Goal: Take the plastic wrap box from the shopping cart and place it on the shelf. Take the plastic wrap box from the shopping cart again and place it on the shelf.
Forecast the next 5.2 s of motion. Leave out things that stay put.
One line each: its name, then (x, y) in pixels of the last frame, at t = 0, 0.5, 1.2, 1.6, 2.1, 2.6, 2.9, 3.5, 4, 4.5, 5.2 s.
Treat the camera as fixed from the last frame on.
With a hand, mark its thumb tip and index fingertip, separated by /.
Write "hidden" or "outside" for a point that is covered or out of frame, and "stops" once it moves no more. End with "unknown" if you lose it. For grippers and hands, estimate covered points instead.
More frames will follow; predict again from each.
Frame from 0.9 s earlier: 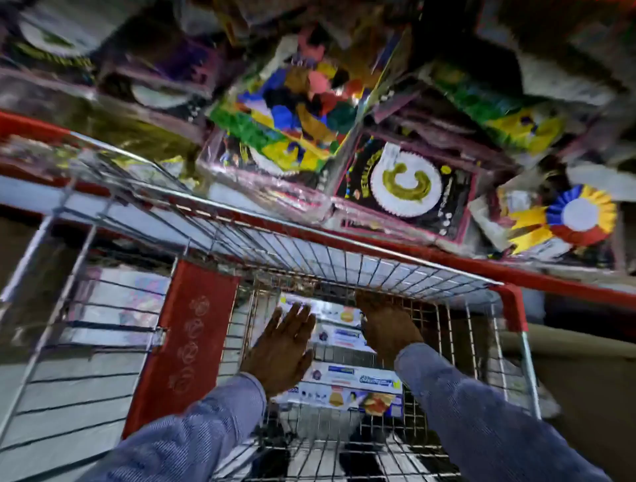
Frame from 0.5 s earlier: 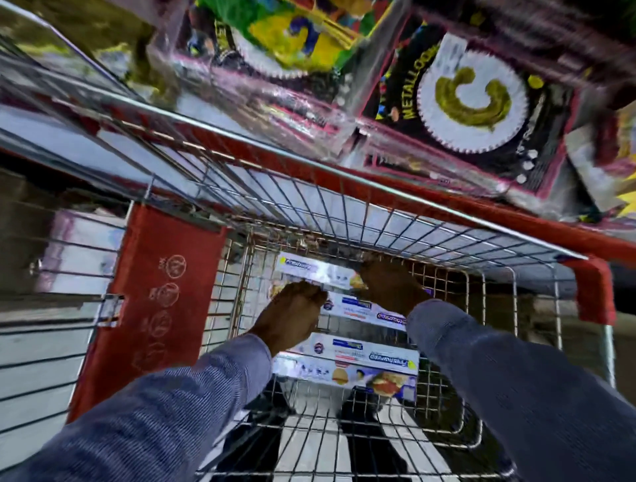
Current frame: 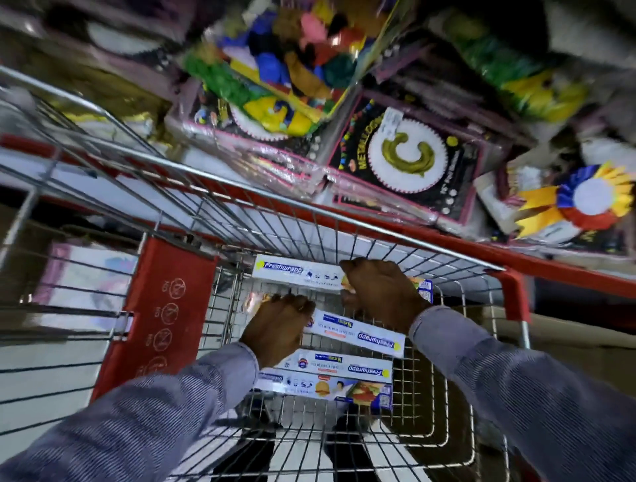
white and blue plastic wrap box: (327, 326) (462, 66) hidden hidden hidden hidden hidden hidden hidden hidden hidden
white plastic wrap box with noodle picture: (323, 365) (323, 365) (323, 365) (323, 365) (323, 365) (323, 365) (323, 365) (323, 365) (323, 365) (323, 365) (335, 279)
white and blue plastic wrap box: (320, 388) (320, 388) (320, 388) (320, 388) (320, 388) (320, 388) (320, 388) (320, 388) (320, 388) (320, 388) (318, 358)
left hand: (293, 334)/(307, 308) (192, 147)/outside unknown

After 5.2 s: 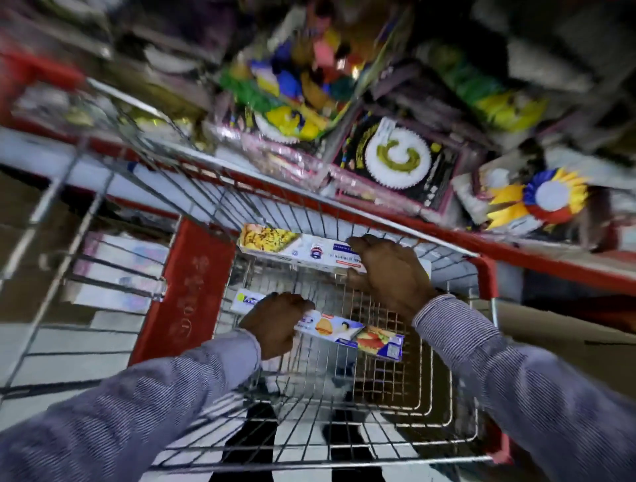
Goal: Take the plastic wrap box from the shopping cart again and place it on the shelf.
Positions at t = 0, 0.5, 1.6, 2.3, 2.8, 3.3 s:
white plastic wrap box with noodle picture: (333, 255) outside outside outside outside outside
white and blue plastic wrap box: (318, 325) outside outside outside outside outside
left hand: (291, 330)/(310, 303) (308, 21)/outside outside outside outside outside
right hand: (346, 273)/(348, 240) outside outside outside outside outside

